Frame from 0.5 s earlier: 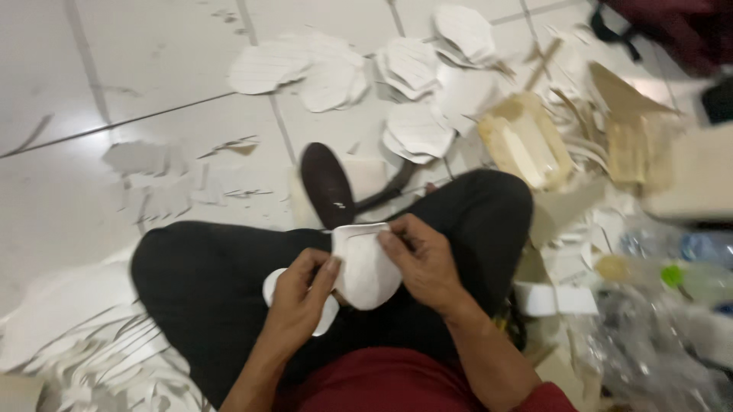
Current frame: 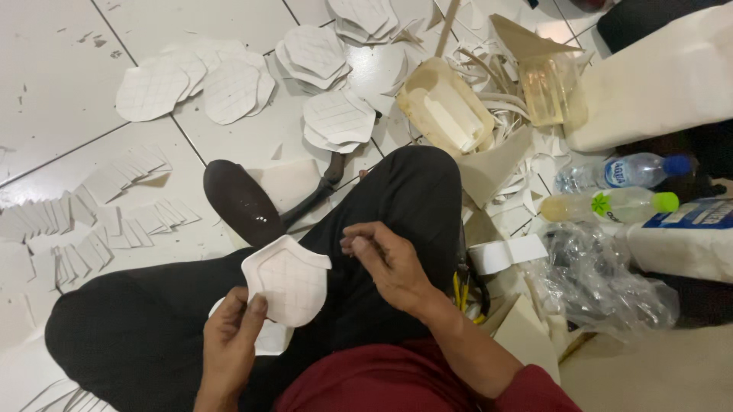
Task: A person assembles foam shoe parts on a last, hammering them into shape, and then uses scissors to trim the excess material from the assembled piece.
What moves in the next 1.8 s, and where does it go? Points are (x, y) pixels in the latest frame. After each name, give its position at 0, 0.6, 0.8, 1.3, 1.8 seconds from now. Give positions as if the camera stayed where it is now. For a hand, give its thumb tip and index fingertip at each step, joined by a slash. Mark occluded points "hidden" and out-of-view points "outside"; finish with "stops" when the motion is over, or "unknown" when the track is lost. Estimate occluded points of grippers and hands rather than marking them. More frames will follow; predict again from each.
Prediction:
white foam shoe piece with edge strip: (287, 280) (228, 204) (230, 199) (225, 192) (219, 189)
yellow-handled scissors: (463, 295) (466, 292) (467, 291) (468, 289) (489, 270)
left hand: (261, 299)/(263, 310) (247, 229)/(244, 222) (275, 226)/(250, 215) (252, 214)/(251, 209) (249, 200)/(254, 200)
right hand: (359, 243)/(346, 233) (475, 284)/(469, 271) (472, 294)/(466, 275) (460, 303)/(477, 285) (469, 272)/(477, 278)

